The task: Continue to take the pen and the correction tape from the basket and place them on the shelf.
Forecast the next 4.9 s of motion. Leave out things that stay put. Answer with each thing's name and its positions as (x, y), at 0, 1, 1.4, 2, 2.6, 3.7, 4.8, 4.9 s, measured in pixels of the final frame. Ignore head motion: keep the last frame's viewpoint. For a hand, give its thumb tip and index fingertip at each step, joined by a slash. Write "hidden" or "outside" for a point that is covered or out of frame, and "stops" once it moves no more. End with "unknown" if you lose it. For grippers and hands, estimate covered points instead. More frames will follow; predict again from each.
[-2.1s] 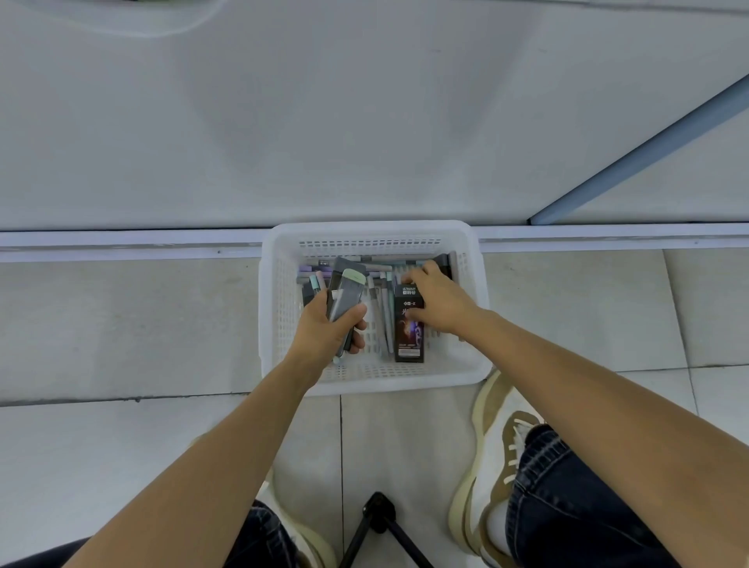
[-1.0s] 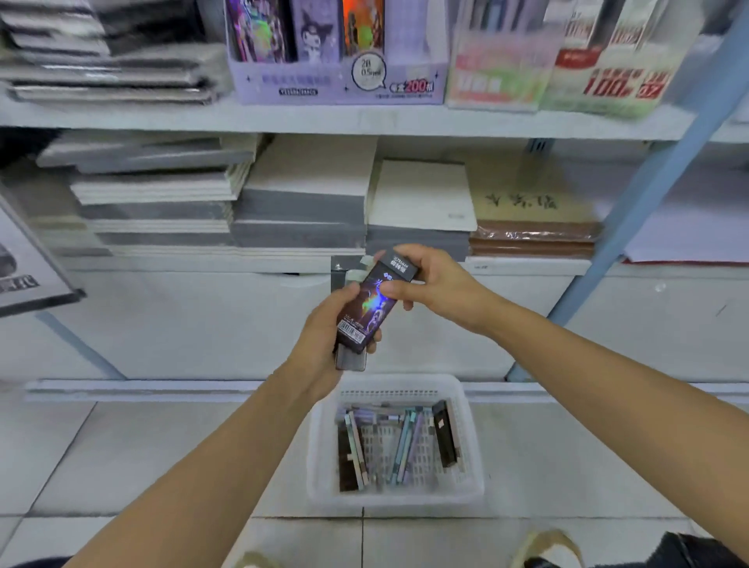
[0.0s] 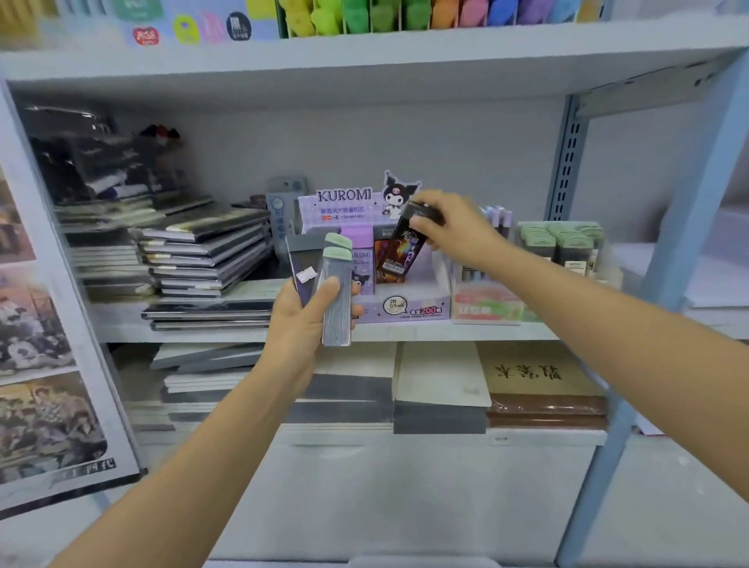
black holographic lead case: (406, 241) (391, 257) stops
clear lead case with green cap: (337, 296) (339, 283) (393, 282) (568, 259) (675, 193) (623, 226) (632, 248) (632, 248)
clear lead case with green cap: (341, 279) (337, 274) (383, 267) (514, 249) (535, 254) (541, 263) (547, 270) (548, 272)
black holographic lead case: (307, 276) (314, 263) (360, 264) (485, 245) (506, 240) (515, 247) (522, 251) (526, 252)
left hand: (336, 275)/(333, 269) (343, 271)/(340, 261) (386, 260)/(389, 258) (531, 239)/(511, 235) (546, 232)/(536, 233) (550, 246)/(537, 242) (559, 251)/(547, 246) (566, 249)/(549, 245)
right hand: (412, 217)/(406, 212) (389, 237)/(389, 225) (390, 247)/(392, 233) (552, 228)/(541, 222) (664, 181)/(656, 155) (603, 218)/(589, 203) (596, 201)/(592, 199) (570, 216)/(567, 221)

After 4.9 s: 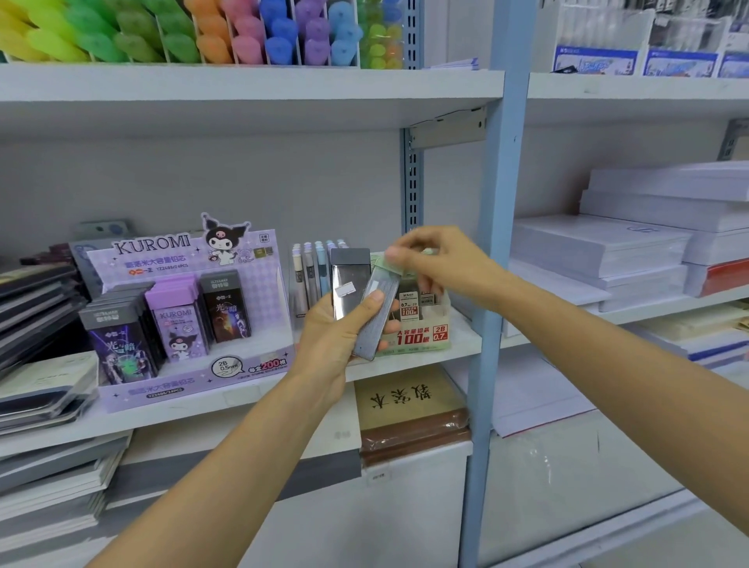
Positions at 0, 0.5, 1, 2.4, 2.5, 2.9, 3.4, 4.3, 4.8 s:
clear lead case with green cap: (376, 309) (401, 280) (439, 246) hidden hidden hidden hidden hidden hidden
black holographic lead case: (350, 293) (358, 300) (351, 303) (328, 299) (309, 302) (243, 285) (229, 304) (226, 312) (226, 312)
left hand: (381, 288)/(375, 282) (375, 283)/(383, 285) (365, 297)/(367, 292) (305, 287)/(348, 304) (298, 302)/(325, 307) (218, 354)/(187, 315) (205, 410)/(197, 363) (186, 498)/(189, 459) outside
right hand: (388, 252)/(389, 255) (412, 247)/(410, 236) (450, 225)/(440, 207) (344, 247)/(329, 243) (311, 241)/(311, 248) (260, 255)/(262, 238) (221, 282)/(214, 272) (161, 430)/(161, 440) outside

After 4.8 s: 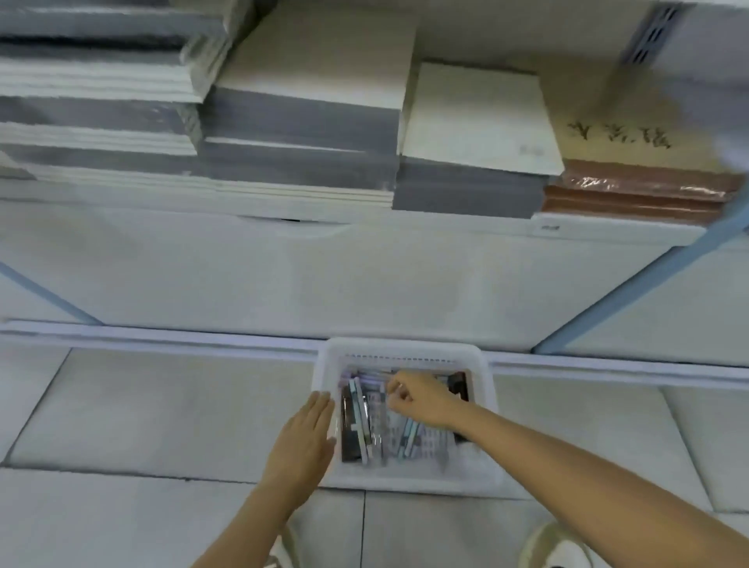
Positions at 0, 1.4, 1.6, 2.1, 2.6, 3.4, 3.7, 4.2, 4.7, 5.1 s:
black holographic lead case: (349, 424) (341, 419) (353, 428) (346, 418) (345, 420) (357, 373) (340, 310) hidden hidden hidden
mint green pen: (358, 419) (374, 402) (378, 389) (369, 389) (363, 392) (373, 330) (366, 245) hidden hidden hidden
pale pink pen: (364, 416) (382, 396) (383, 394) (375, 392) (368, 396) (382, 339) (380, 256) hidden hidden hidden
mint green pen: (406, 436) (406, 436) (406, 436) (406, 436) (419, 414) (404, 331) (416, 244) hidden hidden hidden
left hand: (337, 425)/(332, 384) (349, 395)/(355, 399) (376, 411)/(378, 410) (367, 404)/(369, 407) (364, 407)/(367, 410) (380, 351)/(396, 352) (376, 273)/(387, 274) unknown
right hand: (386, 398)/(387, 393) (360, 408)/(359, 401) (366, 395)/(365, 398) (405, 375)/(413, 373) (407, 406)/(420, 411) (385, 318)/(379, 334) (440, 186)/(403, 204) unknown

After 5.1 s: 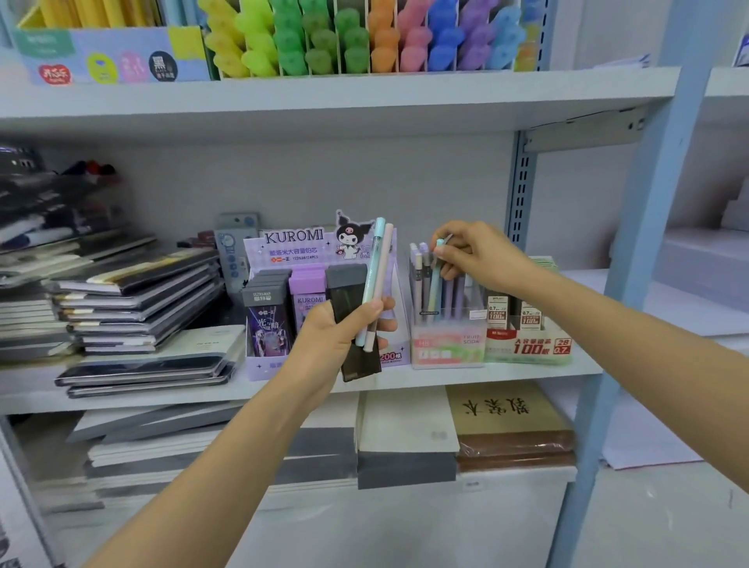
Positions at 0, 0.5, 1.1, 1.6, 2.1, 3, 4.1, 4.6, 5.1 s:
black holographic lead case: (353, 322) (368, 323) (372, 321) (360, 304) (389, 314) (369, 319) (374, 323) stops
mint green pen: (371, 281) (388, 282) (399, 278) (372, 254) (418, 264) (399, 277) (473, 257) (461, 280) (456, 291)
pale pink pen: (379, 287) (396, 288) (461, 237) (421, 297) (430, 316) (452, 277) hidden hidden hidden
left hand: (379, 300)/(390, 301) (394, 298)/(405, 303) (405, 292)/(404, 299) (388, 274)/(386, 274) (430, 288)/(425, 292) (405, 296)/(392, 296) (404, 314)/(407, 303) stops
right hand: (436, 247)/(431, 249) (436, 227)/(430, 229) (500, 196)/(494, 199) (441, 315)/(419, 301) (436, 264)/(422, 258) (456, 244)/(452, 244) (489, 222)/(481, 207) (458, 251)/(454, 243) (439, 235)/(441, 226)

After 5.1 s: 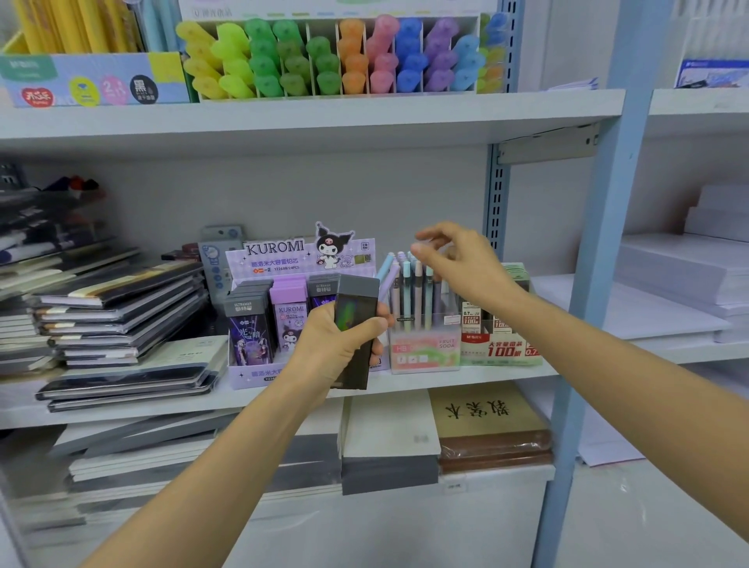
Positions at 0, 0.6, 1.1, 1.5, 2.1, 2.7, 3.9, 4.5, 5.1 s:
black holographic lead case: (355, 333) (303, 308) (302, 307) (349, 310) (343, 310) (342, 313) (309, 335) (325, 347) (338, 295)
light blue pen: (384, 272) (377, 261) (350, 295) (400, 338) (442, 289) (440, 296) hidden hidden hidden
lilac pen: (389, 282) (366, 272) (350, 307) (387, 342) (382, 337) (386, 343) (402, 288) hidden hidden
left hand: (382, 321)/(385, 313) (336, 283)/(324, 274) (336, 271)/(326, 271) (394, 294)/(383, 289) (377, 290)/(370, 292) (380, 291)/(368, 289) (321, 312)/(329, 305) (339, 325)/(331, 314) (307, 323)/(313, 317)
right hand: (413, 245)/(416, 236) (415, 254)/(413, 250) (382, 330)/(373, 320) (379, 273)/(373, 273) (443, 247)/(442, 246) (425, 249)/(424, 247) (402, 258)/(402, 259) (333, 285)/(311, 282) (354, 260)/(359, 261)

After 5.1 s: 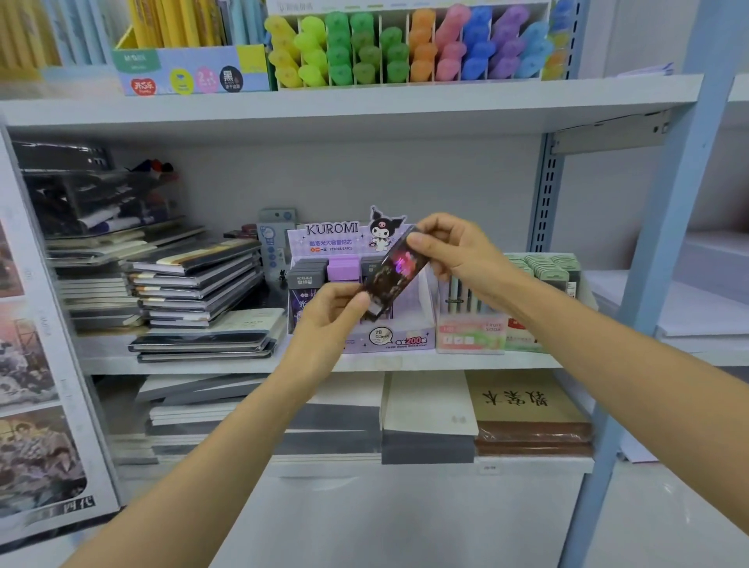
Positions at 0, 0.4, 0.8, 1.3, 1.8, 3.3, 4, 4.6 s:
black holographic lead case: (394, 273) (395, 276) (384, 288) (376, 294) hidden hidden hidden hidden
left hand: (365, 296)/(369, 292) (357, 375)/(358, 323) (356, 383)/(358, 331) (346, 392)/(349, 344) outside outside outside outside
right hand: (411, 240)/(416, 242) (392, 248)/(390, 243) (374, 261)/(376, 261) (366, 293)/(367, 265) outside outside outside outside

